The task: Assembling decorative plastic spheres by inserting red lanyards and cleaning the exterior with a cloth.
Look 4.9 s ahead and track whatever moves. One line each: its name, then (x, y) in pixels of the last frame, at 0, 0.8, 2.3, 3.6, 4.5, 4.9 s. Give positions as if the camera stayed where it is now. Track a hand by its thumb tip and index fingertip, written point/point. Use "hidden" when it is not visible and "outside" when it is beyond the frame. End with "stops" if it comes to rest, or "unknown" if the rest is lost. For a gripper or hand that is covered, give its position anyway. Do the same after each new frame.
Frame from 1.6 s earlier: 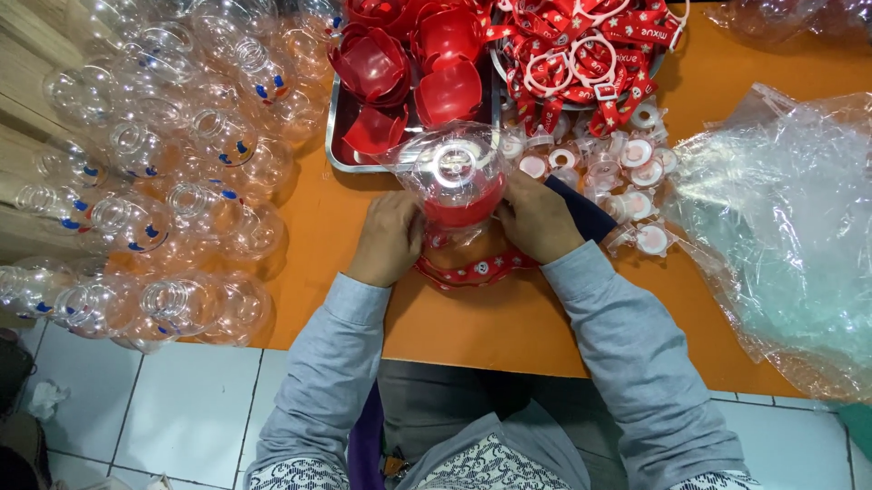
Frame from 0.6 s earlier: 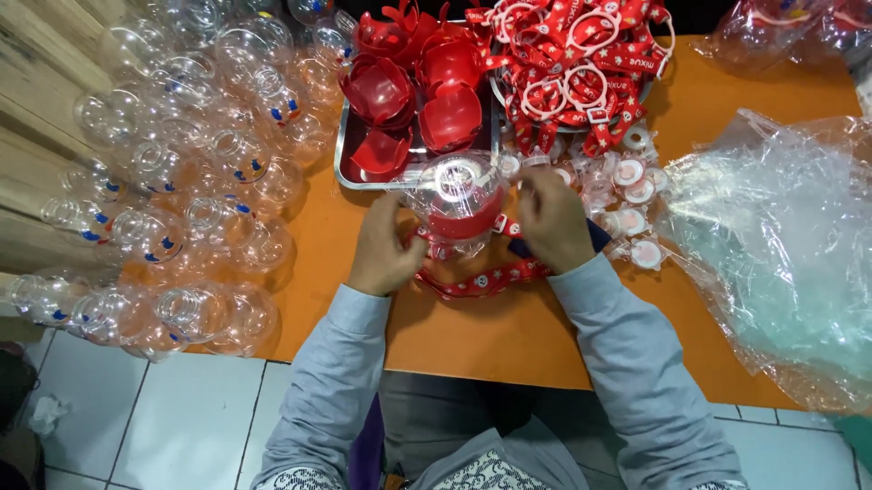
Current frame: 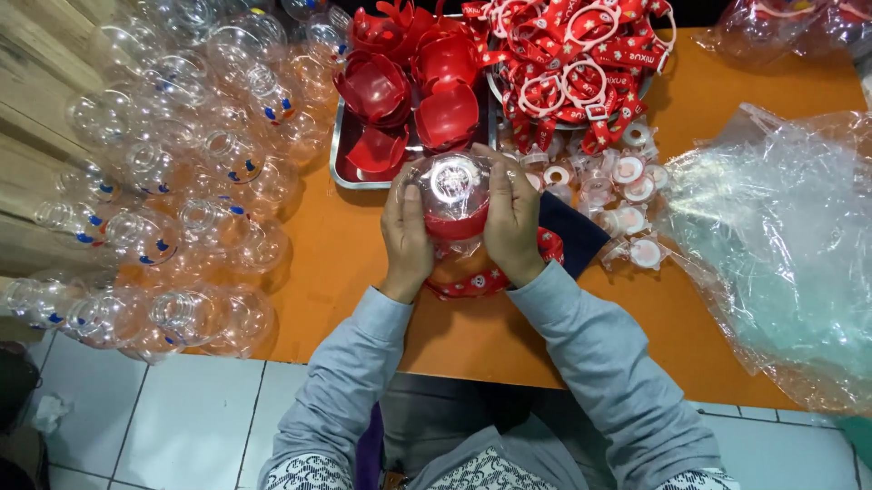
clear bottle with red base and white cap in a plastic bag: (454, 199) (454, 204) (461, 247) (447, 231) stops
red printed lanyard: (480, 283) (480, 283) (418, 182) (415, 155) (419, 137) (413, 137)
left hand: (409, 192)/(421, 159) (490, 244)/(457, 179) (431, 236)/(402, 161) (409, 211)/(386, 134) (422, 217)/(393, 120) (411, 215)/(383, 125)
right hand: (501, 166)/(476, 145) (498, 192)/(471, 160) (480, 265)/(481, 213) (474, 171)/(463, 116) (454, 164)/(468, 155) (459, 158)/(477, 162)

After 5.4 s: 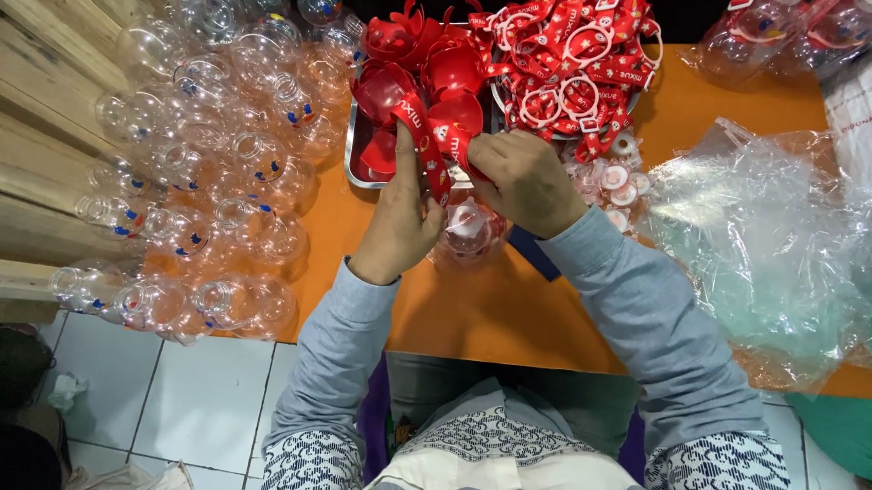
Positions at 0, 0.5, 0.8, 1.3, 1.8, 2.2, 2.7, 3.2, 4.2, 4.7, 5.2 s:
red printed lanyard: (433, 139) (435, 130) (435, 129) (439, 114) (443, 136) (444, 137) (446, 138) (450, 139) (466, 100) (481, 120) (453, 105)
left hand: (432, 204)/(401, 124) (439, 203)/(403, 126) (416, 191)/(389, 138) (415, 191)/(382, 134) (400, 188)/(370, 135) (404, 186)/(369, 128) (393, 190)/(371, 132) (411, 202)/(395, 119) (396, 138)/(408, 110) (423, 125)/(425, 66) (415, 103)/(411, 89)
right hand: (469, 166)/(461, 151) (458, 161)/(466, 139) (463, 147)/(469, 140) (490, 158)/(488, 127) (505, 168)/(499, 146) (512, 188)/(493, 177) (499, 189)/(499, 177) (502, 190)/(497, 171) (547, 108)/(542, 89) (535, 71)/(542, 50) (510, 130)/(479, 86)

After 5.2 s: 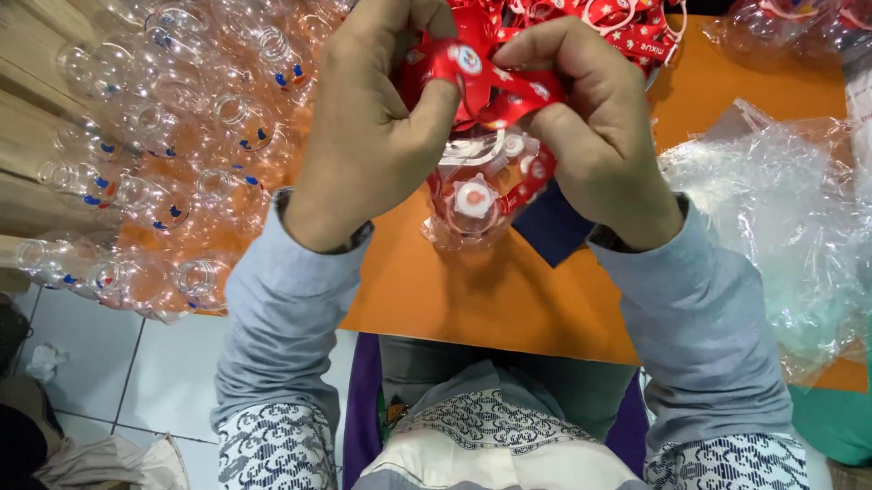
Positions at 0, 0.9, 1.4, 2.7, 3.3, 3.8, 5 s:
clear bottle with red base and white cap in a plastic bag: (471, 211) (471, 211) (471, 211) (489, 219) (491, 220) (482, 221) (477, 212)
red printed lanyard: (480, 82) (497, 43) (481, 19) (601, 64) (476, 134) (463, 193) (475, 184)
left hand: (437, 79)/(435, 61) (490, 73)/(488, 53) (484, 29)/(477, 6) (484, 189)/(481, 183) (489, 184)/(479, 195) (493, 184)/(478, 183) (458, 197)/(460, 185)
right hand: (540, 114)/(509, 60) (515, 86)/(529, 72) (487, 113)/(497, 108) (568, 66)/(522, 93) (495, 159)/(490, 147) (466, 179)/(456, 159) (491, 176)/(482, 164)

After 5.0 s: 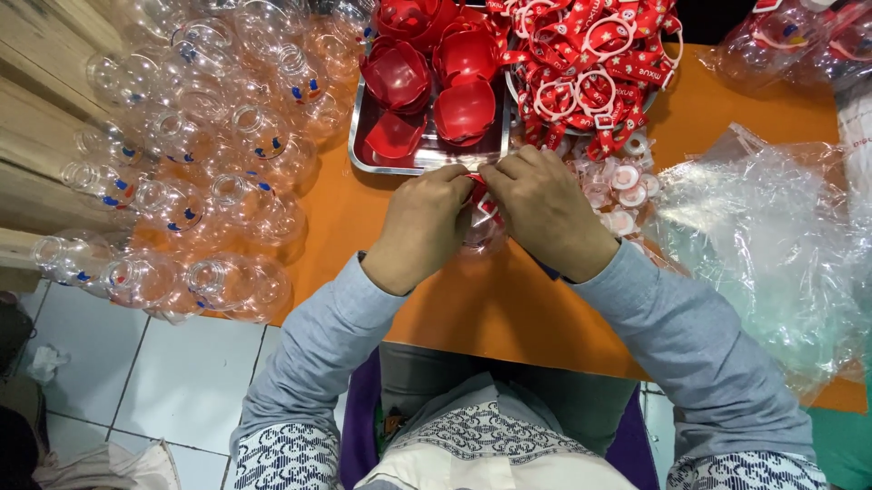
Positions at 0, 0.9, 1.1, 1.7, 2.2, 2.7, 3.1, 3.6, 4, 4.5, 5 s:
clear bottle with red base and white cap in a plastic bag: (481, 222) (473, 224) (475, 223) (478, 224) (480, 227) (486, 223) (477, 219) (474, 218) (475, 221) (470, 222) (454, 226)
left hand: (463, 207)/(465, 195) (452, 186)/(457, 178) (458, 187)/(461, 180) (462, 213)/(461, 171) (481, 204)/(464, 175) (473, 207)/(478, 174) (450, 194)/(444, 166) (436, 197)/(438, 177) (461, 187)/(450, 166) (433, 195)/(434, 181) (429, 192)/(429, 173)
right hand: (495, 187)/(487, 176) (474, 201)/(483, 182) (469, 212)/(488, 183) (489, 185)/(491, 191) (481, 196)/(487, 172) (503, 191)/(493, 163) (506, 187)/(497, 177) (502, 187)/(495, 180) (505, 181)/(499, 181) (499, 198)/(487, 189) (451, 243)/(433, 212)

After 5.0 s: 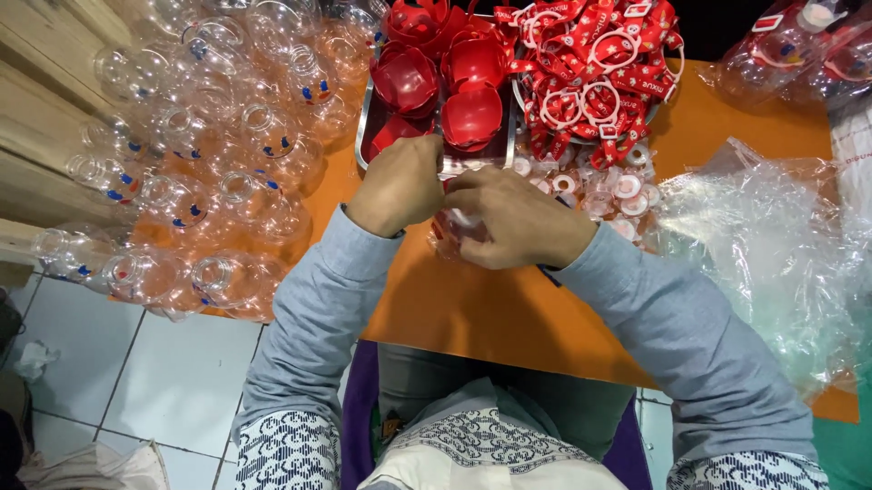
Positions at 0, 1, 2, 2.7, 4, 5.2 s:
clear bottle with red base and white cap in a plastic bag: (461, 229) (473, 226) (471, 226) (493, 224) (497, 210) (631, 205)
red printed lanyard: (480, 188) (480, 188) (480, 188) (480, 188) (480, 188) (632, 206)
left hand: (436, 194)/(436, 176) (449, 175)/(450, 172) (453, 182)/(457, 172) (510, 208)/(485, 130) (436, 178)/(455, 168) (544, 166)/(552, 167)
right hand: (457, 245)/(440, 214) (474, 202)/(489, 199) (496, 243)/(528, 243) (542, 176)/(546, 145) (552, 165)/(550, 162) (614, 187)/(620, 192)

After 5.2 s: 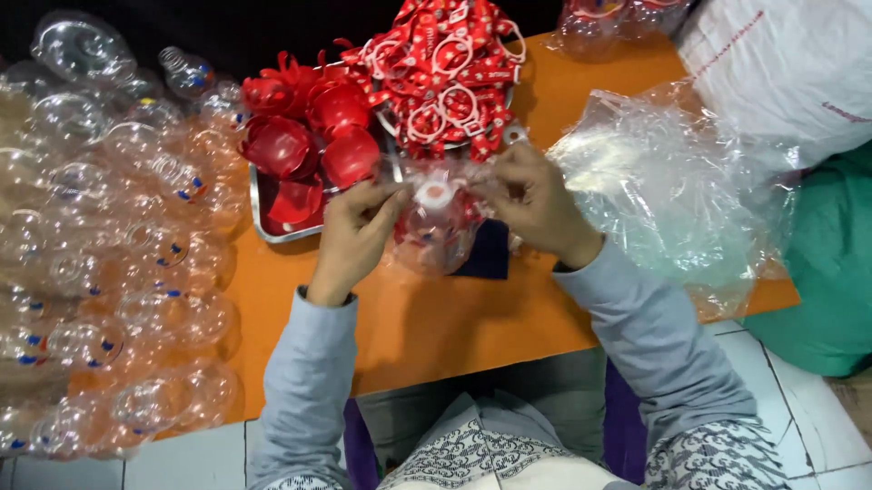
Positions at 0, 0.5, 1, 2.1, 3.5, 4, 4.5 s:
clear bottle with red base and white cap in a plastic bag: (436, 218) (577, 55) (565, 17) (561, 47) stops
red printed lanyard: (461, 211) (592, 57) (581, 16) hidden hidden hidden hidden
clear round bottle with blue and red print: (177, 402) (177, 402) (177, 402) (177, 402) (405, 246) (408, 248) (410, 251)
left hand: (402, 193)/(412, 191) (554, 42)/(559, 39) (537, 6)/(538, 7) (446, 222)/(456, 202) (429, 291)/(372, 258) (425, 308)/(365, 272) (416, 320)/(398, 294)
right hand: (472, 188)/(481, 190) (605, 32)/(610, 50) (553, 73)/(565, 53) (451, 227)/(446, 211) (445, 282)/(439, 230) (473, 244)/(470, 206) (492, 227)/(501, 224)

